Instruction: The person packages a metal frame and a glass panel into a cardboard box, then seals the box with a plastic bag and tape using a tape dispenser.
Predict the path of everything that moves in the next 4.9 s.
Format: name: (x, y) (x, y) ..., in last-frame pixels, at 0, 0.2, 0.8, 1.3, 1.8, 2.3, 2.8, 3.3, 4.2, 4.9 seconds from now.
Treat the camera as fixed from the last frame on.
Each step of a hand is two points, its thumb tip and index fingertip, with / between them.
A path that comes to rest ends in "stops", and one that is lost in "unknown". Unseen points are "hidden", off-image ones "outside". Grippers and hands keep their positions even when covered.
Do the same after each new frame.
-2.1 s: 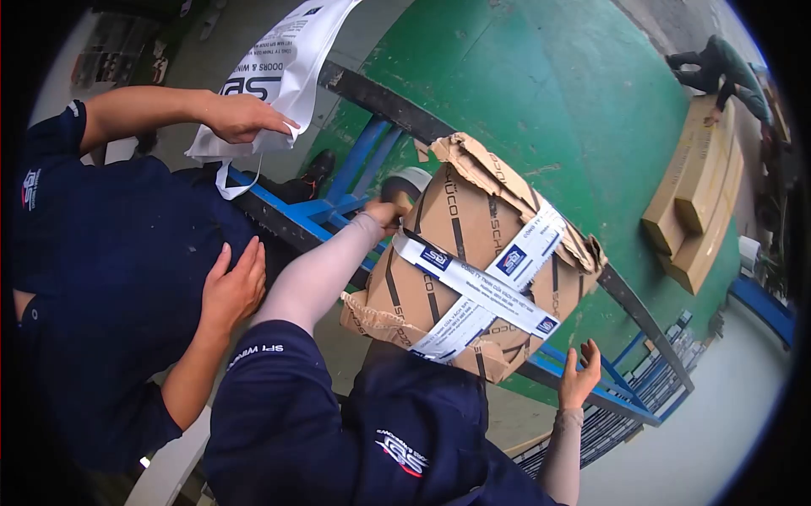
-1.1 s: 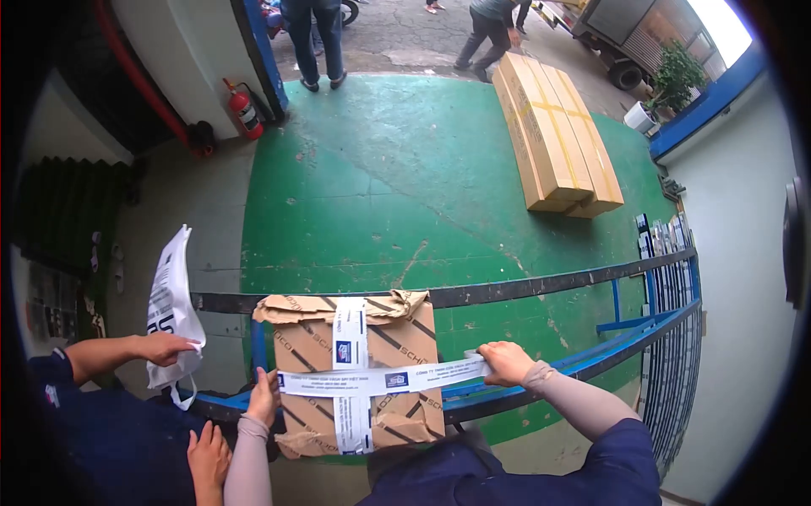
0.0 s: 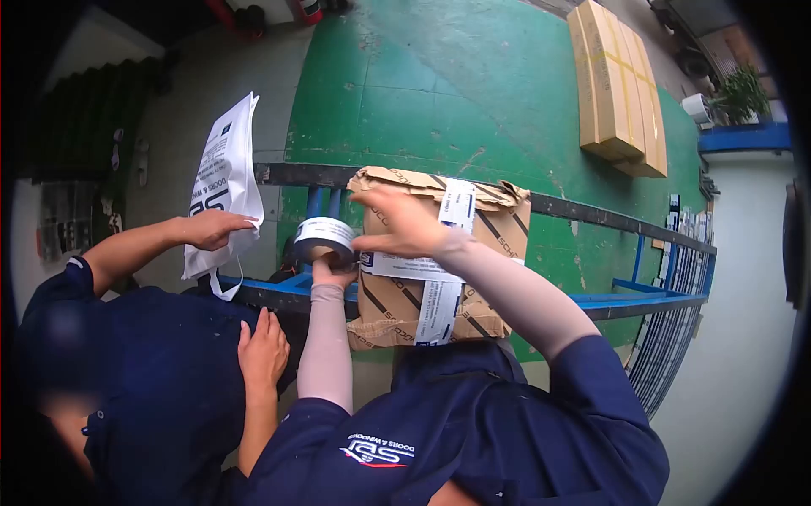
taped brown cardboard package: (440, 262) (440, 262) (440, 262) (440, 262) (440, 262) (436, 260) (461, 275) (460, 287) (469, 286) (480, 285)
roll of printed white tape: (324, 243) (290, 256) (510, 233) (627, 222) (593, 208) (609, 196) stops
left hand: (328, 246)/(339, 237) (328, 250)/(340, 232) (537, 266)/(534, 255) (518, 268)/(533, 242) (519, 268)/(534, 242) (380, 238)/(357, 234) (393, 298)/(385, 277) (381, 322)/(377, 302) (485, 202)/(464, 190) (481, 118)/(471, 144)
right hand: (367, 248)/(362, 200) (309, 286)/(306, 249) (531, 275)/(525, 266) (624, 246)/(642, 217) (589, 235)/(597, 210) (511, 249)/(499, 240) (543, 228)/(523, 225) (530, 220)/(510, 224) (541, 221)/(509, 203) (521, 214)/(496, 215)

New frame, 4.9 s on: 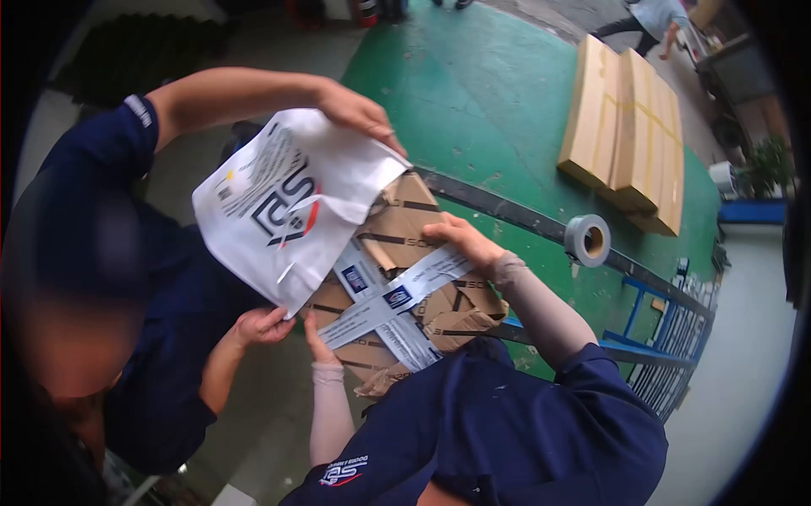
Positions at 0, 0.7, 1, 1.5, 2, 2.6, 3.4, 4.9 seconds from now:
taped brown cardboard package: (390, 285) (384, 295) (386, 294) (390, 307) (390, 313) (397, 327) (406, 344) (385, 341)
left hand: (389, 142)/(393, 164) (420, 199)/(412, 202) (419, 204)/(422, 218) (315, 323)/(334, 312) (320, 333)/(341, 323) (339, 349)/(333, 348) (370, 385)/(368, 381) (318, 349)/(326, 338)
right hand: (426, 228)/(420, 229) (429, 230)/(423, 239) (419, 233)/(416, 247) (424, 240)/(432, 237) (417, 235)/(421, 235) (427, 246)/(427, 244) (435, 288)/(444, 269) (399, 267)/(397, 265)

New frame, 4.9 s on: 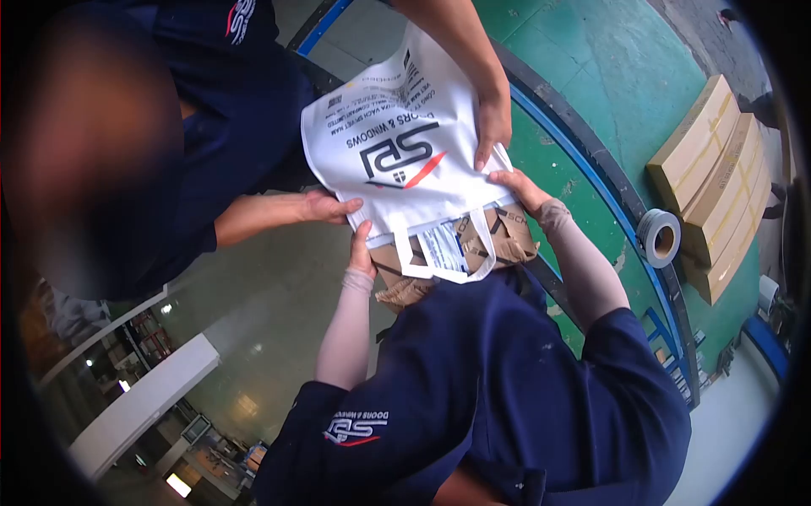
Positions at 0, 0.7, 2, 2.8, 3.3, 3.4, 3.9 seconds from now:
taped brown cardboard package: (444, 243) (462, 181) (381, 201) (381, 201) (381, 201) (381, 201) (374, 189)
white tote bag with logo: (403, 142) (403, 142) (275, 431) (434, 291) (365, 189) (355, 175) (342, 165)
left hand: (367, 225)/(377, 217) (357, 209)/(376, 189) unknown
right hand: (493, 175)/(484, 174) (559, 140)/(553, 125) unknown

